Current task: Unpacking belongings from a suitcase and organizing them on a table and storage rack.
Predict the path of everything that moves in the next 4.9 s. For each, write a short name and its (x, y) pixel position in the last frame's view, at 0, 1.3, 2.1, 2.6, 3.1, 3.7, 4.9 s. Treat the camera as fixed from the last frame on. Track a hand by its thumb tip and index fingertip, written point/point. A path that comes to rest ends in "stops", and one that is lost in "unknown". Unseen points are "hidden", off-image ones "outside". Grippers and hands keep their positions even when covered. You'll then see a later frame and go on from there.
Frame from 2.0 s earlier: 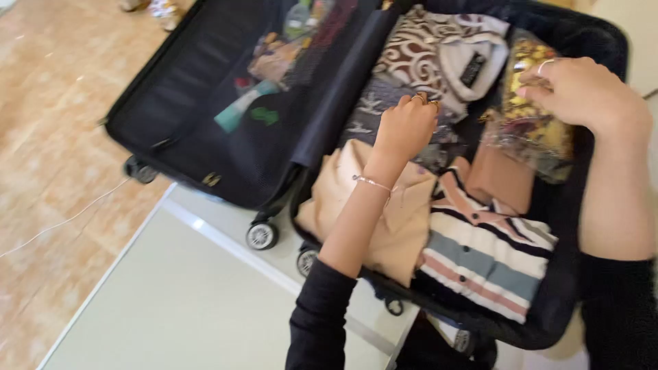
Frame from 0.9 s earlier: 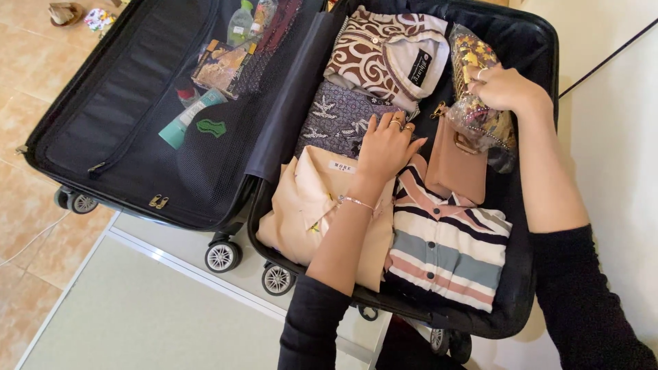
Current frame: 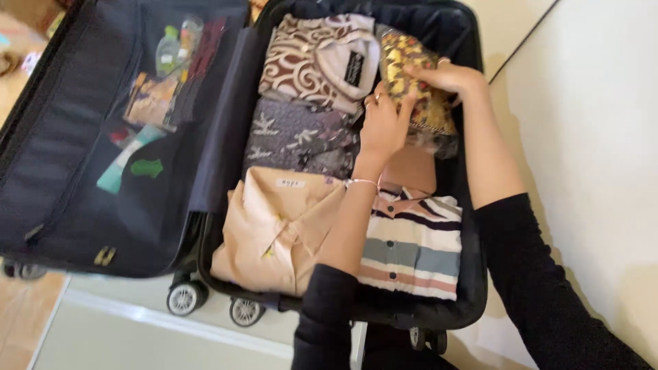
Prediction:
gold and maroon patterned clutch in clear plastic wrap: (419, 90) (332, 86) outside outside outside outside outside
left hand: (412, 95)/(382, 81) (338, 139)/(300, 113) outside outside outside outside outside
right hand: (404, 70)/(447, 61) (366, 48)/(341, 54) (141, 368)/(131, 333) (155, 352)/(147, 333) (89, 364)/(85, 362) (111, 337)/(116, 341) (120, 324)/(126, 326)

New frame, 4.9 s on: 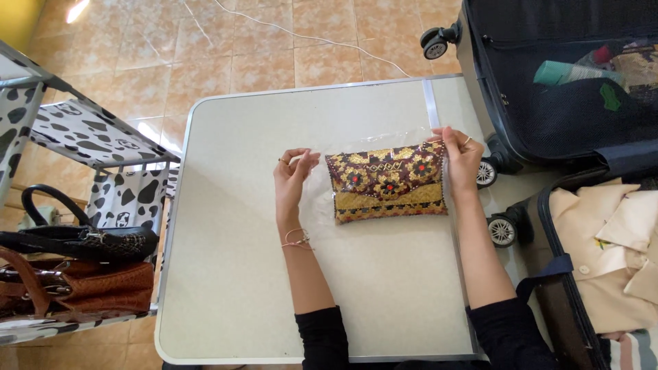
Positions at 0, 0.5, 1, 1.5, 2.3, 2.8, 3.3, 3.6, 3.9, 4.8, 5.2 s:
gold and maroon patterned clutch in clear plastic wrap: (388, 182) (380, 182) (387, 180) (386, 179) (387, 182) (378, 171) (384, 162) (389, 162) (383, 160) (380, 163) (385, 161)
left hand: (306, 153)/(308, 152) (306, 159)/(310, 158) (319, 178)/(316, 167) (328, 174)/(329, 173) (335, 172)/(327, 162) (335, 162)/(336, 158) (342, 179)/(331, 150) (345, 181)/(334, 154) (333, 168)/(326, 152) (331, 175)/(325, 152) (349, 180)/(326, 147)
right hand: (445, 129)/(432, 132) (439, 132)/(429, 136) (451, 128)/(439, 133) (450, 130)/(437, 138) (454, 133)/(438, 142) (453, 133)/(434, 134) (432, 141)/(429, 131) (426, 151)/(433, 127) (414, 152)/(429, 133) (428, 149)/(433, 133) (433, 153)/(439, 133)

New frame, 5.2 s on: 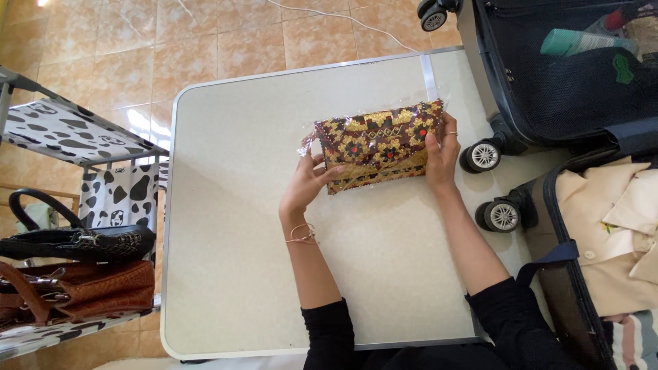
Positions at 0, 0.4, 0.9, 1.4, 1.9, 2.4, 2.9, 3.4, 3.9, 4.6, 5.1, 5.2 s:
gold and maroon patterned clutch in clear plastic wrap: (378, 146) (371, 142) (376, 144) (368, 128) (379, 122) (384, 123) (383, 137) (391, 164) (349, 127) (340, 124) (358, 136) (357, 142)
left hand: (341, 167)/(316, 133) (332, 161)/(315, 139) (341, 159)/(326, 144) (328, 153)/(317, 139) (346, 163)/(322, 137) (346, 159)/(320, 139) (284, 184)/(284, 188) (380, 169)/(362, 146) (326, 141)/(323, 134) (328, 148)/(317, 144) (285, 154)/(254, 149) (270, 159)/(238, 160)
right hand: (429, 135)/(435, 112) (431, 127)/(436, 113) (431, 126)/(434, 114) (430, 127)/(421, 123) (441, 127)/(434, 116) (423, 138)/(425, 119) (422, 138)/(421, 124) (422, 134)/(413, 127) (427, 130)/(414, 124) (404, 145)/(399, 133) (400, 146)/(407, 127) (397, 148)/(405, 130)

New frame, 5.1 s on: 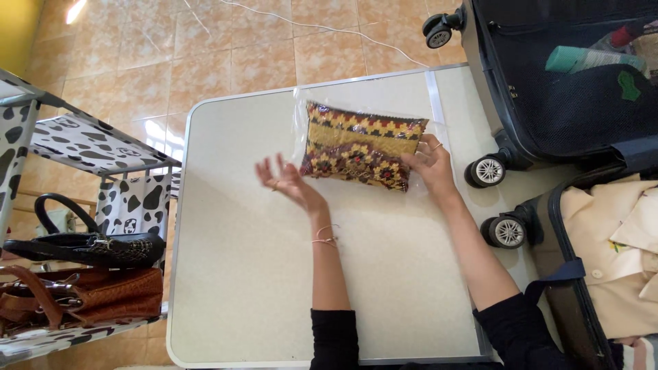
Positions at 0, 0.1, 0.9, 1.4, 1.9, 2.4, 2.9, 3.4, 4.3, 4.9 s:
gold and maroon patterned clutch in clear plastic wrap: (362, 146) (361, 152) (350, 158) (349, 156) (350, 157) (347, 158) (348, 160) (353, 156) (354, 157) (367, 153)
left hand: (291, 164)/(261, 158) (277, 168)/(246, 168) (316, 162)/(310, 144) (327, 164)/(322, 144) (328, 162)/(321, 142) (329, 162)/(321, 143) (331, 162)/(324, 144) (319, 161)/(311, 143) (339, 158)/(331, 138) (324, 160)/(316, 140)
right hand: (403, 156)/(410, 138) (400, 158)/(408, 141) (381, 165)/(398, 160) (379, 165)/(399, 151) (402, 150)/(414, 146) (406, 153)/(405, 150) (384, 165)/(403, 148) (389, 161)/(403, 135) (388, 159)/(399, 140) (403, 150)/(413, 130)

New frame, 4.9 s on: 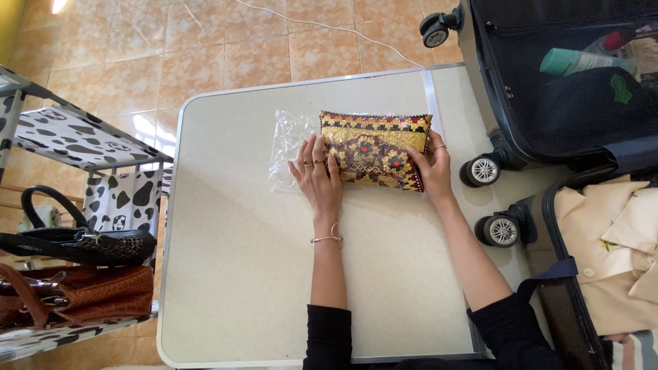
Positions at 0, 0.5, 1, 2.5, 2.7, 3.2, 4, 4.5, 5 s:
gold and maroon patterned clutch in clear plastic wrap: (373, 150) (366, 143) (358, 147) (360, 149) (376, 157) (381, 147) (368, 143) (382, 164) (391, 164)
left hand: (330, 156)/(322, 136) (342, 157)/(328, 133) (348, 159)/(331, 133) (340, 159)/(315, 134) (358, 166)/(338, 136) (314, 154)/(336, 138) (336, 172)/(324, 151) (338, 185)/(327, 159) (257, 167)/(318, 150)
right hand: (410, 148)/(420, 127) (398, 155)/(423, 126) (390, 161)/(418, 129) (411, 199)/(408, 194) (397, 168)/(413, 153) (403, 157)/(396, 162) (435, 146)/(438, 145) (421, 160)/(434, 146) (435, 155)/(438, 140)

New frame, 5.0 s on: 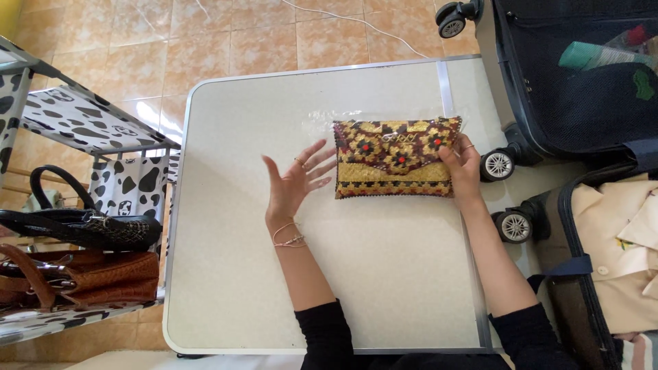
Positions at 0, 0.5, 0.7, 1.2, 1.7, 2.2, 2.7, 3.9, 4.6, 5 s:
left hand: (260, 155)/(323, 140) (329, 141)/(313, 134) (320, 137)/(293, 123) (344, 134)/(330, 122) (329, 134)/(314, 129) (330, 136)/(332, 126) (363, 161)/(345, 132) (361, 172)/(345, 144) (363, 177)/(350, 142) (357, 170)/(342, 144)
right hand: (440, 148)/(443, 133) (431, 156)/(443, 130) (436, 152)/(446, 136) (431, 163)/(436, 143) (432, 165)/(434, 146) (428, 166)/(433, 146) (432, 172)/(431, 145) (423, 137)/(428, 126) (385, 146)/(394, 129) (456, 127)/(465, 111)

